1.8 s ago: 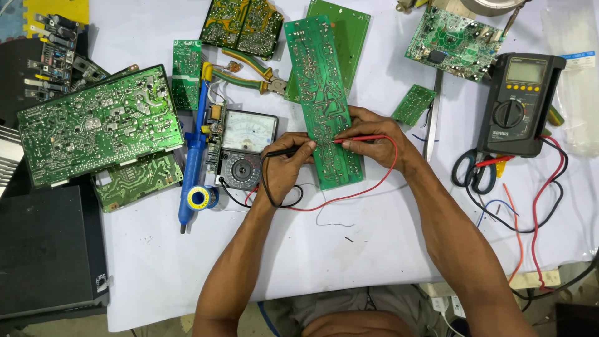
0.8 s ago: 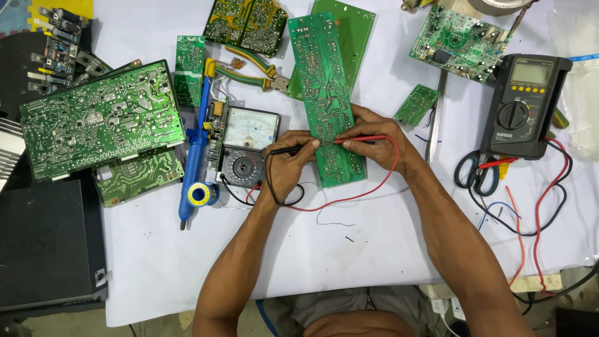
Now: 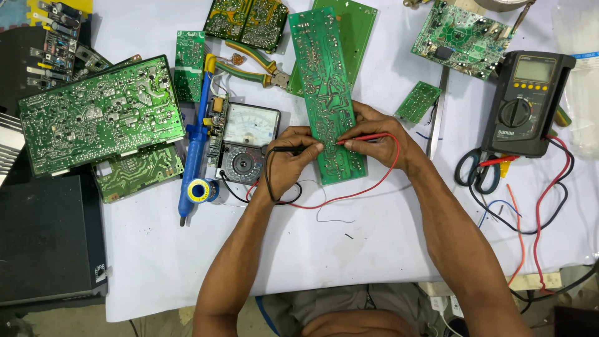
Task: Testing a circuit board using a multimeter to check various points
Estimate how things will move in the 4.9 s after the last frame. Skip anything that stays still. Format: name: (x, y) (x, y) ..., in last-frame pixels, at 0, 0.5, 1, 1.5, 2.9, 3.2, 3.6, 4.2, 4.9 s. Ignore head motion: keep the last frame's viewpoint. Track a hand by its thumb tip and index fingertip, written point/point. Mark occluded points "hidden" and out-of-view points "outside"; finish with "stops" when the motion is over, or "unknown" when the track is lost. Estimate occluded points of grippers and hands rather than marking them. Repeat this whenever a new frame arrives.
right hand: (342, 145)/(338, 138) (346, 152)/(341, 143) (346, 157)/(342, 148) (343, 154)/(339, 146) (344, 159)/(339, 151) (345, 158)/(340, 150) (343, 154)/(338, 146) (342, 152)/(338, 145) (344, 149)/(341, 142)

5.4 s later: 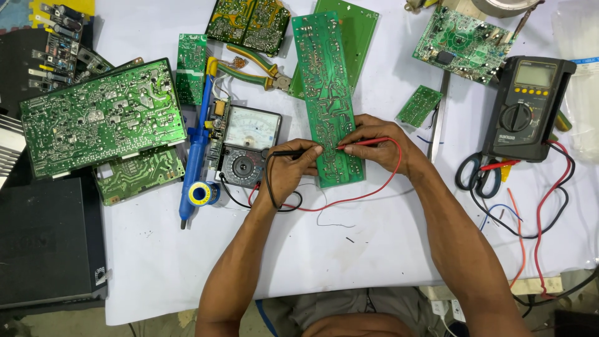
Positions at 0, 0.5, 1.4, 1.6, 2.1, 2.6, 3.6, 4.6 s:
right hand: (345, 152)/(341, 144) (344, 145)/(341, 138) (347, 144)/(343, 137) (345, 145)/(342, 137) (342, 145)/(340, 136) (345, 136)/(343, 128) (345, 143)/(342, 135) (341, 144)/(340, 136)

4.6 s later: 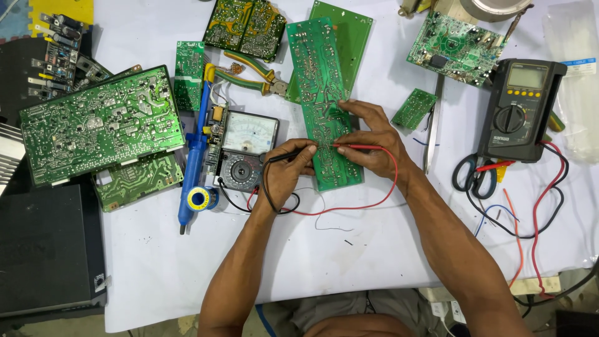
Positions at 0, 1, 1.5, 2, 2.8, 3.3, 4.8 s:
red multimeter probe: (359, 146) (354, 161) (353, 159) (352, 158) (357, 155) (352, 151) (346, 149)

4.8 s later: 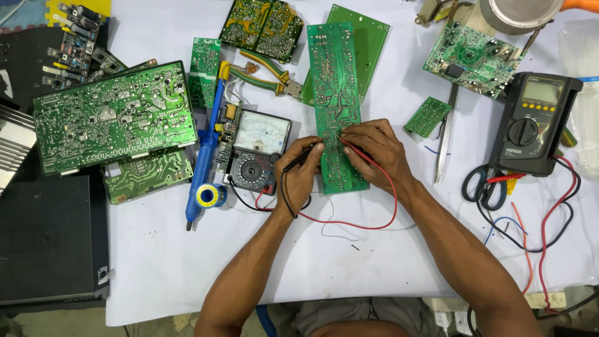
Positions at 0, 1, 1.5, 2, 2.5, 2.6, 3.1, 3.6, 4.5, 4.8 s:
red multimeter probe: (358, 152) (357, 150) (358, 149) (357, 146) (367, 141) (366, 141) (361, 148) (357, 144) (355, 145) (354, 150)
right hand: (342, 146)/(339, 138) (342, 144)/(339, 135) (342, 142)/(340, 133) (345, 138)/(342, 129) (352, 138)/(350, 129) (350, 139)/(347, 129) (342, 143)/(340, 136) (341, 138)/(339, 127) (341, 141)/(338, 128) (339, 146)/(335, 133)

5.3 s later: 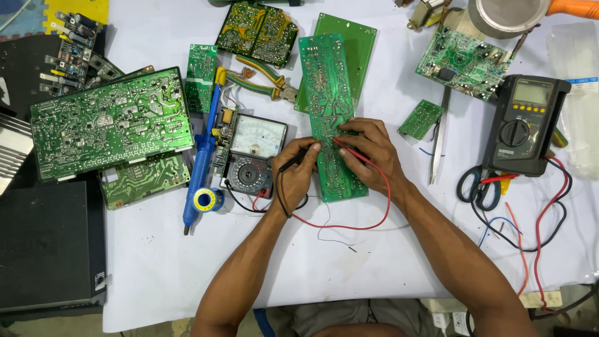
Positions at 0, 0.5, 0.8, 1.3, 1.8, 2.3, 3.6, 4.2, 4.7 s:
red multimeter probe: (355, 154) (352, 153) (349, 152) (349, 155) (348, 155) (353, 161) (362, 159) stops
left hand: (317, 144)/(319, 142) (314, 144)/(318, 146) (314, 145)/(316, 145) (314, 144)/(316, 143) (314, 146)/(317, 145) (316, 146)/(318, 148) (321, 152)/(322, 153) stops
right hand: (339, 149)/(335, 137) (337, 150)/(331, 139) (336, 150)/(329, 138) (334, 151)/(329, 140) (333, 152)/(328, 142) (337, 156)/(333, 148) (349, 157)/(345, 149) (349, 159)/(344, 150) (350, 160)/(345, 154)

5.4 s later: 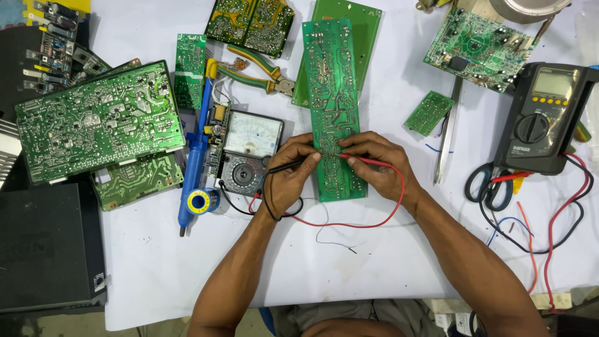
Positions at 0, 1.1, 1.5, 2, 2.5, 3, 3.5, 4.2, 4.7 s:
red multimeter probe: (366, 160) (366, 162) (367, 164) (368, 163) (367, 165) (366, 167) (358, 185) (366, 170) (367, 170)
left hand: (317, 154)/(318, 156) (318, 158)/(318, 159) (323, 164)/(322, 163) (322, 161)/(322, 163) (324, 161)/(323, 163) (324, 160)/(322, 162) (323, 159)/(323, 161) (323, 166)/(323, 166) (323, 165)/(323, 166)
right hand: (348, 160)/(343, 154) (349, 164)/(343, 158) (349, 166)/(343, 160) (350, 166)/(345, 163) (347, 167)/(341, 163) (346, 166)/(344, 163) (338, 172)/(336, 169) (347, 172)/(342, 167) (347, 172)/(342, 167)

